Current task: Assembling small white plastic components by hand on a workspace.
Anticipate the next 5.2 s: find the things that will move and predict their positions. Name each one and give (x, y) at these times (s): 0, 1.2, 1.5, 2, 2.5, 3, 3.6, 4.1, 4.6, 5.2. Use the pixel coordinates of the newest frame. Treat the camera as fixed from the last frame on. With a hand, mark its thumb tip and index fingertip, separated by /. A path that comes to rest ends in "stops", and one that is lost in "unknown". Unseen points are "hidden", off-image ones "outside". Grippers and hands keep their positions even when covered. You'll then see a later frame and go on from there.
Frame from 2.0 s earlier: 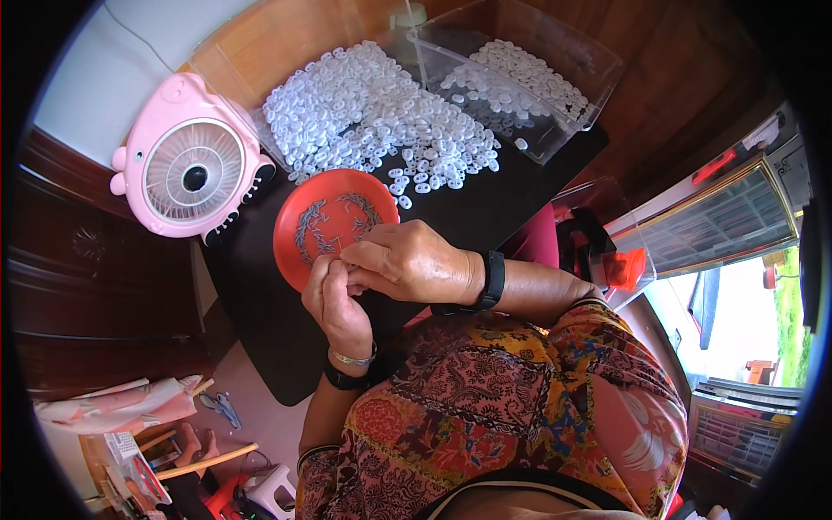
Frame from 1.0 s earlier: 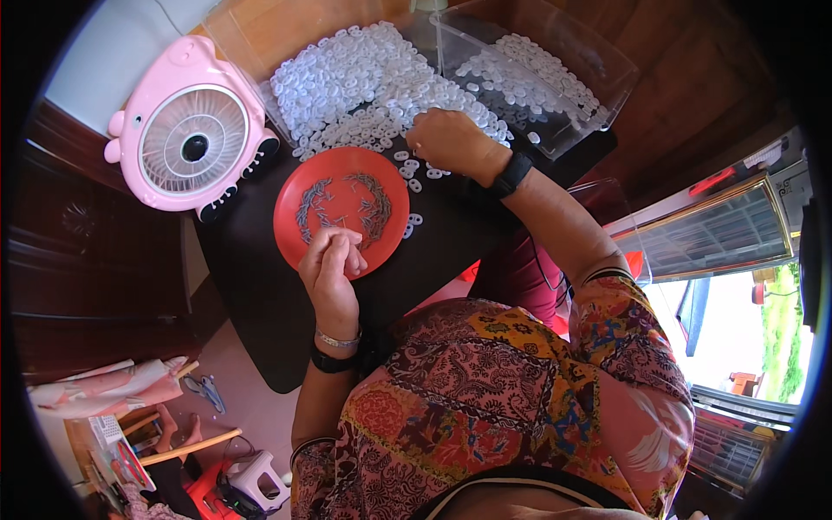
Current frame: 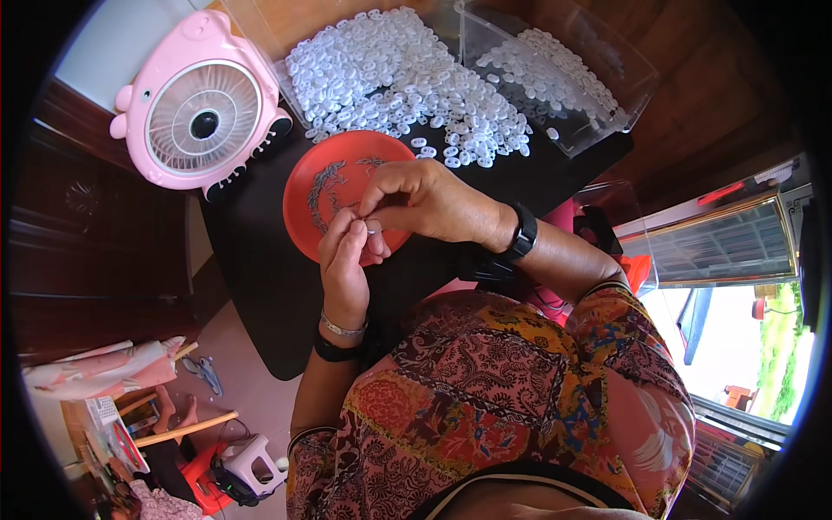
white oval plastic piece: (370, 231) (334, 219) (340, 219) (334, 219) (327, 221) (331, 221) (374, 220) stops
left hand: (354, 219)/(375, 221) (328, 220)/(344, 226) (333, 220)/(347, 227) (328, 222)/(341, 227) (322, 224)/(335, 229) (326, 224)/(340, 229) (371, 220)/(378, 235) (370, 222)/(376, 238) stops
right hand: (375, 224)/(371, 218) (375, 176)/(379, 168) (378, 186)/(378, 177) (375, 177)/(374, 170) (381, 185)/(381, 180) (381, 183)/(374, 171) (389, 195)/(389, 201) (380, 212)/(380, 216) stops

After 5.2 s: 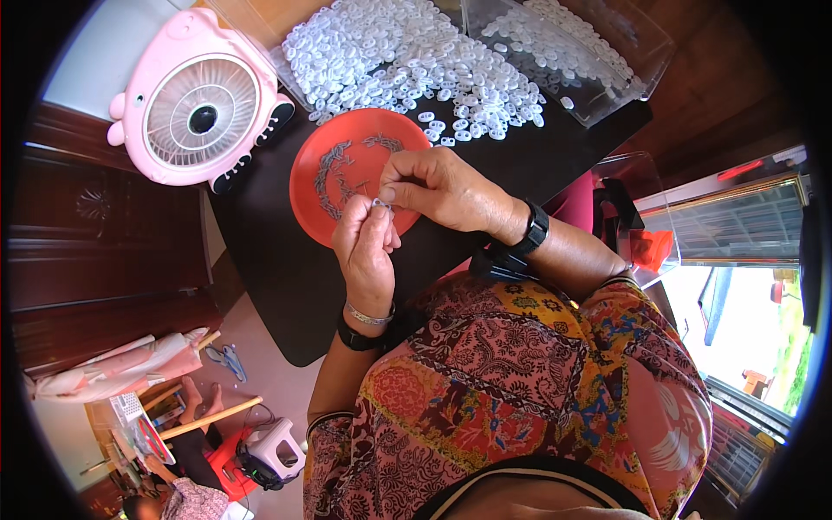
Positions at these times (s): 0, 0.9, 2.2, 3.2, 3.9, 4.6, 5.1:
white oval plastic cover: hidden hidden (376, 195) (374, 198) (377, 199) (384, 211) hidden
left hand: (379, 203)/(384, 224) (367, 204)/(377, 215) (358, 215)/(374, 220) (370, 210)/(378, 224) (365, 205)/(383, 215) (360, 209)/(384, 210) (358, 212)/(383, 218)
right hand: (385, 195)/(392, 199) (423, 111)/(427, 105) (385, 197)/(376, 192) (387, 201)/(380, 194) (390, 221)/(381, 195) (384, 232)/(374, 204) (387, 226)/(378, 215)

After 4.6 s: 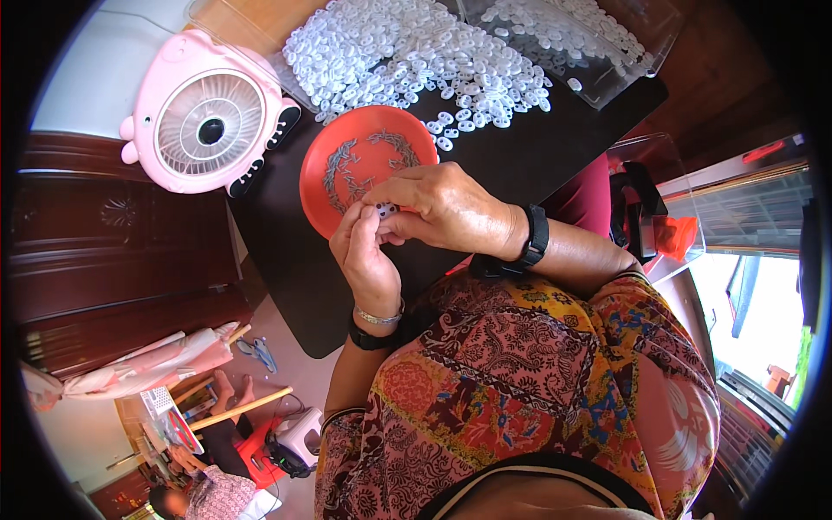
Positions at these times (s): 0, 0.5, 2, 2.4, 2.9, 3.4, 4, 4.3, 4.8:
white oval plastic piece: hidden hidden hidden (425, 130) (413, 202) (364, 203) (341, 208) stops
left hand: (363, 207)/(388, 206) (361, 211)/(387, 214) (363, 204)/(387, 203) (374, 203)/(393, 200) (404, 201)/(412, 207) (356, 204)/(373, 207) (342, 209)/(351, 215) stops
right hand: (387, 228)/(375, 203) (389, 223)/(380, 212) (456, 109)/(457, 106) (426, 125)/(420, 126) (402, 197)/(401, 186) (409, 139)/(403, 131) (391, 157)/(387, 151) (381, 168)/(382, 162) (382, 154)/(381, 145)

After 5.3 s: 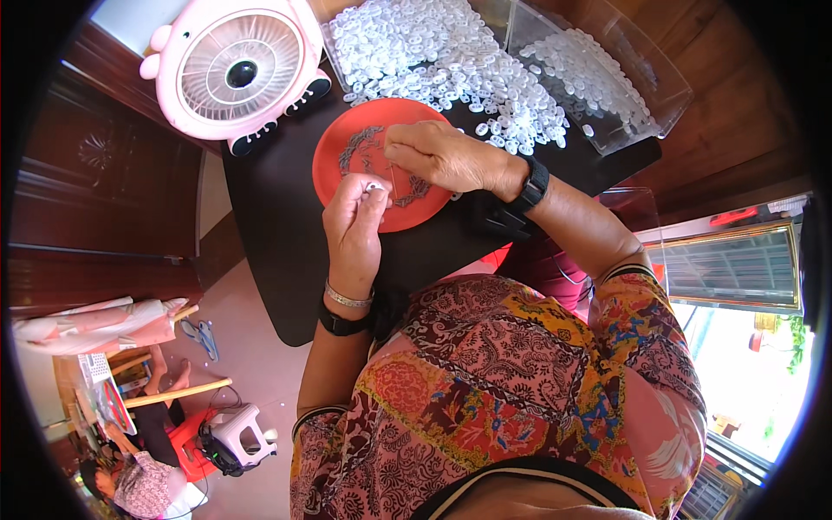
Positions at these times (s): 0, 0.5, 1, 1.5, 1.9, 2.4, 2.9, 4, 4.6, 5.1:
white oval plastic piece: (374, 187) (400, 192) (405, 192) (402, 191) (403, 193) (402, 194) (391, 189) (384, 184) (392, 188) (395, 191)
white oval plastic cover: hidden hidden hidden hidden hidden hidden (472, 126) (404, 166) (405, 172) (400, 180)
thin metal pin: hidden (411, 188) (413, 187) (411, 186) (410, 189) (403, 186) (397, 183) (388, 178) (396, 183) hidden
left hand: (378, 188)/(384, 194) (403, 194)/(406, 208) (403, 191)/(410, 207) (402, 192)/(405, 209) (403, 194)/(405, 212) (397, 195)/(407, 211) (385, 190)/(394, 203) (378, 189)/(392, 199) (388, 188)/(395, 207) (392, 190)/(399, 210)
right hand: (390, 156)/(400, 155) (419, 184)/(420, 182) (422, 186)/(423, 182) (421, 186)/(423, 180) (420, 191)/(422, 184) (420, 184)/(426, 178) (478, 125)/(475, 120) (414, 168)/(402, 160) (415, 174)/(403, 166) (411, 183)/(403, 176)

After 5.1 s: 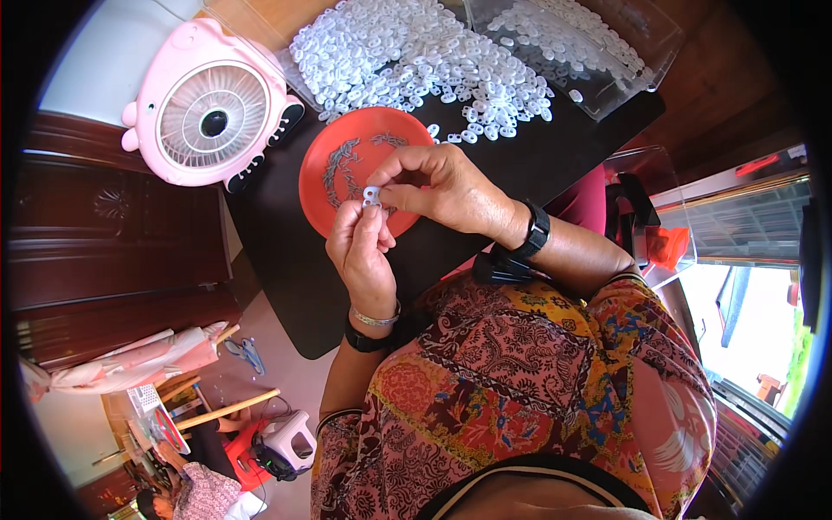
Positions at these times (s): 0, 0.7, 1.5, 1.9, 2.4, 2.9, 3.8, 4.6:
white oval plastic piece: (372, 205) (378, 208) (382, 212) (387, 215) (386, 215) (393, 220) (400, 222) hidden
white oval plastic cover: (372, 195) (376, 199) (382, 208) (387, 212) (386, 213) (391, 217) (400, 219) hidden
left hand: (368, 205)/(380, 222) (361, 203)/(385, 207) (357, 208)/(383, 217) (362, 211)/(389, 221) (360, 211)/(389, 215) (370, 219)/(388, 228) (380, 218)/(391, 230) (359, 206)/(376, 220)
right hand: (383, 196)/(375, 190) (392, 217)/(379, 191) (385, 228)/(372, 203) (386, 230)/(378, 209) (385, 231)/(372, 208) (395, 244)/(385, 217) (405, 242)/(400, 216) (628, 175)/(630, 174)

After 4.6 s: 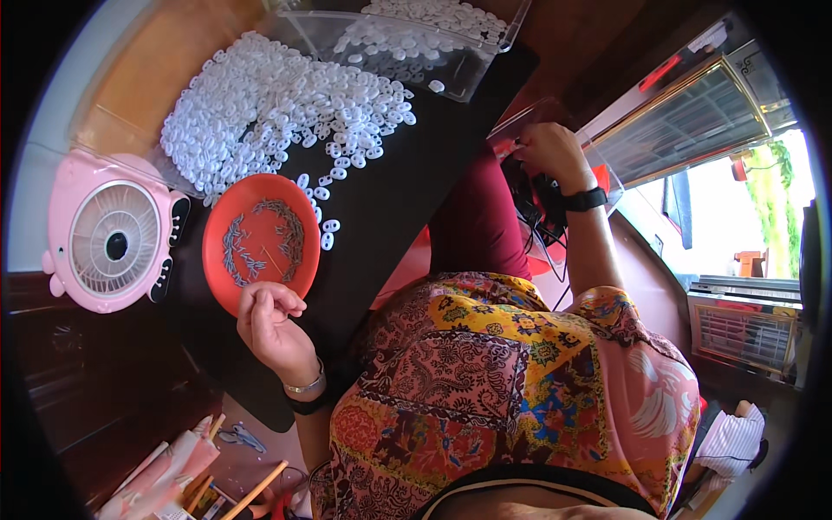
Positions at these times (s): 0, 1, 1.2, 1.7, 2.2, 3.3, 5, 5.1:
white oval plastic piece: hidden hidden hidden (249, 247) (211, 275) (229, 270) hidden hidden
left hand: (257, 292)/(278, 298) (246, 269)/(264, 273) (243, 267)/(261, 273) (236, 259)/(258, 250) (206, 280)/(221, 275) (226, 273)/(234, 274) (249, 269)/(259, 275) (249, 268)/(259, 273)
right hand: (525, 141)/(528, 139) (329, 174)/(327, 165) (330, 170)/(331, 163) (257, 237)/(255, 223) (234, 219)/(231, 212) (257, 219)/(248, 213) (240, 264)/(250, 258) (241, 262)/(250, 255)

